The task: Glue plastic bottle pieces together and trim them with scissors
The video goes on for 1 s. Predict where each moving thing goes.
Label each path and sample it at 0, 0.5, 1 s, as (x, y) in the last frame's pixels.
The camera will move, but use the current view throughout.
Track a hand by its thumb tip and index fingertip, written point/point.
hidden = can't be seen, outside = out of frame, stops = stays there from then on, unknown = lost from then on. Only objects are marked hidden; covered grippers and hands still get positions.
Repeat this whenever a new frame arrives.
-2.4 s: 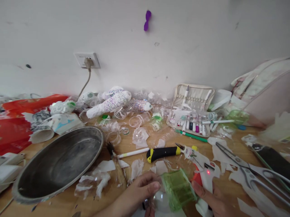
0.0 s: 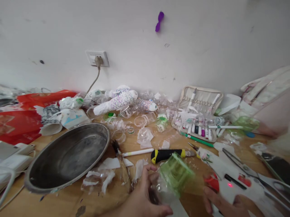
clear and green plastic bottle assembly: (171, 179) (178, 190) (178, 194)
left hand: (172, 212)/(158, 174) outside/(162, 184) outside/(163, 187)

